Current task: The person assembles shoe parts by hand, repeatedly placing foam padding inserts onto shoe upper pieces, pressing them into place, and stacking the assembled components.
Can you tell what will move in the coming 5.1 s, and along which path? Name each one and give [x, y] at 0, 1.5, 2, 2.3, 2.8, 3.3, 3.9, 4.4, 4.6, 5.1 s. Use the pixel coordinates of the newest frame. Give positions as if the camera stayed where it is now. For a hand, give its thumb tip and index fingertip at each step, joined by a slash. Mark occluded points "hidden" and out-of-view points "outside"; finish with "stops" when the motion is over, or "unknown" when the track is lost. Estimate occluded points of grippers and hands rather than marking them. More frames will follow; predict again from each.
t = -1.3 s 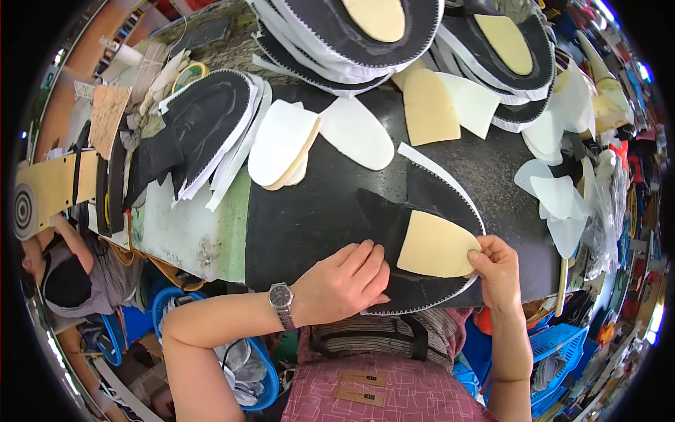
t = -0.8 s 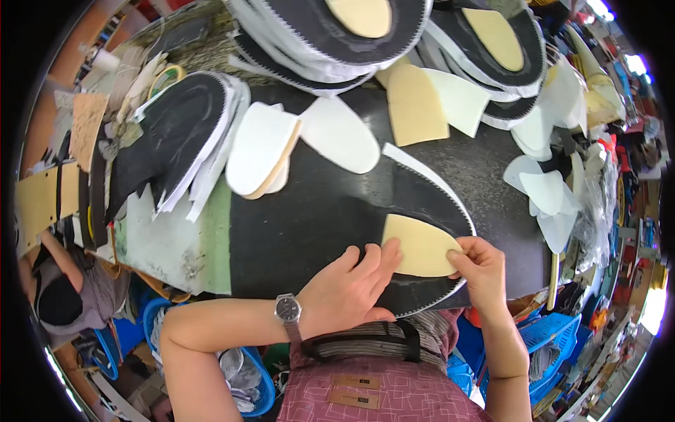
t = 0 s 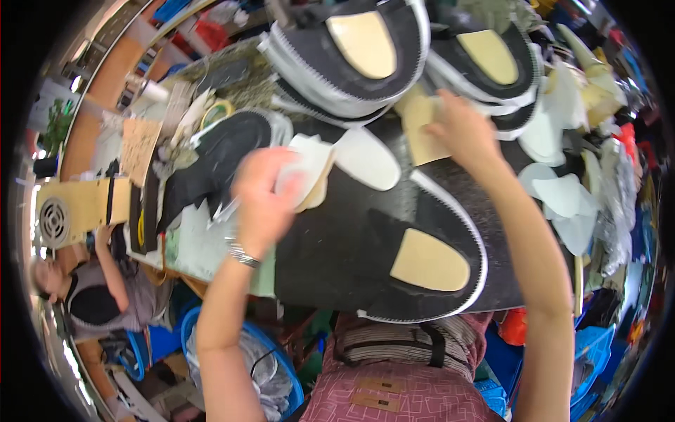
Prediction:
black shoe upper with white trim: [213, 160] [430, 226] [435, 226] [434, 226] [426, 220] hidden hidden hidden hidden hidden
black shoe upper with white trim: hidden [221, 165] [221, 165] [221, 165] [207, 160] [439, 250] [413, 249] [418, 230] [429, 229] [426, 226]
yellow foam insert: [422, 127] [443, 268] [439, 263] [430, 259] [439, 259] hidden hidden hidden hidden hidden
yellow and white foam insert: [433, 128] [433, 128] [433, 128] [433, 128] [427, 122] [525, 218] [454, 267] [441, 264] [436, 264] [441, 261]
left hand: [300, 176]/[291, 157] [412, 329]/[403, 293] [418, 326]/[416, 271] [426, 322]/[437, 271] [251, 184]/[238, 152] [419, 327]/[423, 301] [406, 336]/[401, 298] [415, 337]/[420, 280] [419, 338]/[419, 276] [431, 322]/[442, 262]
right hand: [429, 128]/[439, 101] [472, 263]/[469, 262] [464, 263]/[467, 250] [456, 260]/[463, 255] [434, 127]/[428, 97] [577, 234]/[547, 197] [478, 266]/[471, 257] [465, 263]/[460, 253] [459, 260]/[456, 250] [473, 244]/[476, 225]

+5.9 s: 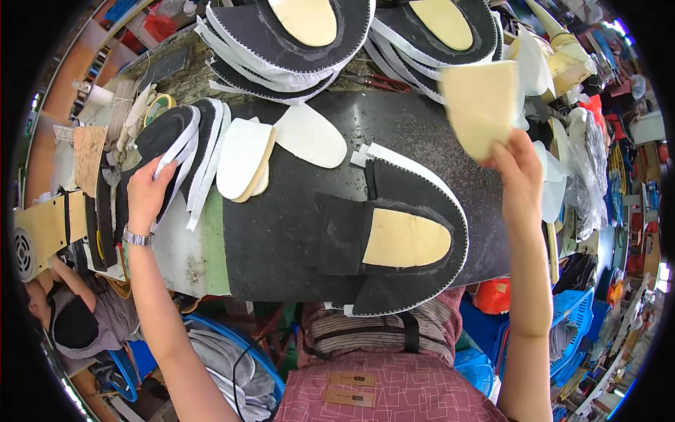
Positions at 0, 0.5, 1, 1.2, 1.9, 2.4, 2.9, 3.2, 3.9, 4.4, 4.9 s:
black shoe upper with white trim: [401, 200] [402, 199] [401, 288] [400, 285] hidden hidden hidden hidden hidden hidden hidden
black shoe upper with white trim: [160, 148] [245, 152] [335, 207] [334, 207] [382, 223] [386, 190] [397, 196] [397, 193] outside [415, 20] [415, 20]
black shoe upper with white trim: hidden hidden [159, 160] [159, 160] [159, 160] [159, 160] [159, 160] [159, 160] [131, 175] [134, 143] [389, 230]
yellow and white foam insert: [406, 238] [405, 237] [408, 253] [408, 250] hidden hidden hidden hidden hidden hidden hidden
yellow foam insert: [480, 105] [475, 170] [475, 170] [475, 170] [442, 234] [402, 235] [400, 233] [400, 229] outside [428, 6] [428, 6]
yellow and white foam insert: [310, 135] [310, 135] [310, 135] [310, 135] [310, 135] [310, 135] [310, 135] [310, 135] [310, 135] [310, 135] [433, 143]
left hand: [171, 164]/[168, 156] [252, 237]/[246, 204] [351, 266]/[358, 240] [345, 262]/[353, 235] [389, 336]/[398, 286] [379, 323]/[366, 265] [396, 314]/[398, 240] [393, 307]/[407, 237] [190, 169]/[165, 142] [132, 165]/[130, 161] [412, 314]/[407, 279]
right hand: [497, 140]/[489, 131] [426, 250]/[445, 210] [422, 232]/[432, 208] [431, 222]/[444, 198] [480, 227]/[481, 209] [436, 234]/[438, 225] [426, 234]/[431, 225] [439, 239]/[449, 207] outside [324, 117]/[350, 99] [451, 168]/[461, 158]

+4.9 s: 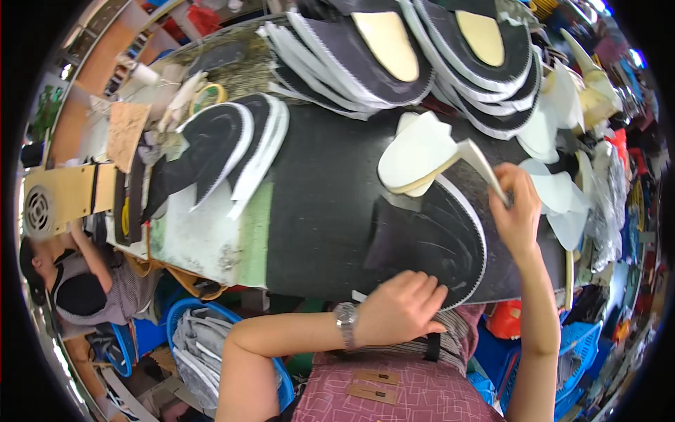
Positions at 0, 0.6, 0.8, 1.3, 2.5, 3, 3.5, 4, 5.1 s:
black shoe upper with white trim: [427, 243] [439, 241] [439, 241] [443, 239] [441, 226] [456, 223] [446, 216] [446, 216] hidden
black shoe upper with white trim: [209, 148] [209, 148] [209, 148] [209, 148] [209, 148] [209, 148] [209, 148] [192, 131] [463, 253]
yellow and white foam insert: [480, 167] [514, 197] [518, 215] [510, 236] [448, 258] [449, 253] [448, 255] [448, 255] hidden
yellow and white foam insert: [416, 152] [460, 157] [466, 156] [439, 134] [439, 134] [439, 134] [436, 132] [439, 125] [537, 243]
yellow foam insert: [427, 176] [466, 180] [469, 187] [434, 152] stops
left hand: [440, 322]/[440, 289] [445, 172]/[469, 156] [450, 170]/[474, 158] [410, 285]/[438, 249] [391, 323]/[416, 275] [421, 319]/[447, 261] [418, 272]/[424, 227] [187, 176]/[183, 154] [438, 265]/[453, 230]
right hand: [491, 192]/[501, 183] [517, 218]/[517, 213] [526, 233]/[520, 220] [514, 259]/[530, 238] [470, 266]/[471, 256] [463, 260]/[466, 249] [451, 137]/[455, 115] [450, 144]/[453, 133] [557, 262]/[557, 236]

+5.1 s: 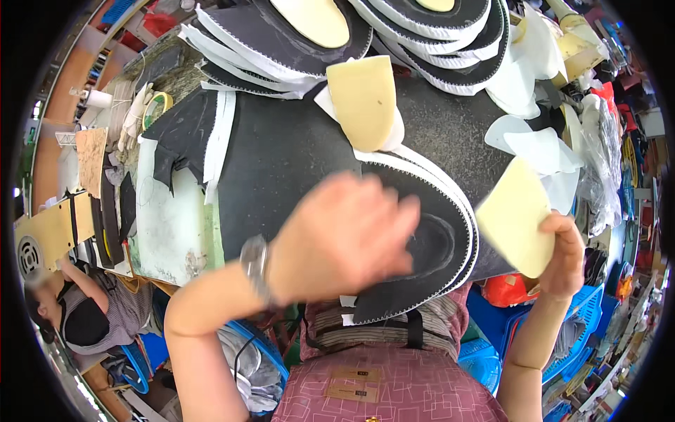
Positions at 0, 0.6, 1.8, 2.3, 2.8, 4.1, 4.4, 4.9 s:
black shoe upper with white trim: [422, 237] [385, 205] [394, 206] [394, 206] hidden hidden hidden hidden
black shoe upper with white trim: [190, 135] [190, 135] [190, 135] [184, 128] [382, 236] [382, 198] [388, 198] [356, 172]
yellow and white foam insert: [517, 216] [400, 245] [399, 254] [399, 254] hidden hidden hidden hidden
yellow foam insert: [363, 101] [363, 101] [377, 101] [406, 113] [412, 115] [398, 238] stops
white foam insert: [327, 103] [327, 103] [327, 103] [327, 103] [327, 103] [327, 103] [327, 103] [426, 123]
left hand: [395, 254]/[406, 212] [371, 311]/[368, 278] [241, 163]/[226, 142] [183, 159]/[179, 144] [361, 316]/[372, 299] [380, 314]/[380, 257] [382, 312]/[376, 254] [266, 193]/[257, 157]
right hand: [544, 237]/[541, 205] [425, 247]/[427, 231] [387, 110]/[396, 86] [417, 127]/[434, 112] [423, 123]/[431, 114] [412, 228]/[411, 210] [431, 235]/[434, 207] [456, 157]/[464, 134]

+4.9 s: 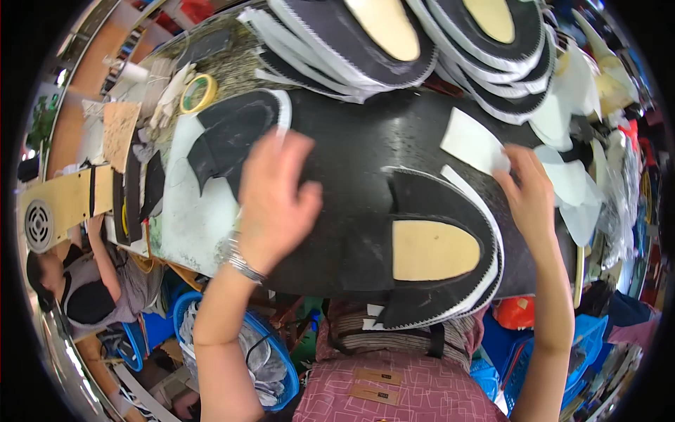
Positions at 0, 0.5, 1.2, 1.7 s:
black shoe upper with white trim: [232, 135] [441, 243] [425, 239] [435, 212]
white foam insert: [472, 142] [515, 133] [479, 203] [441, 259]
left hand: [308, 193]/[304, 156] [414, 330]/[427, 310] [433, 343]/[424, 332] [405, 329]/[390, 287]
right hand: [493, 178]/[502, 156] [532, 158]/[533, 137] unknown

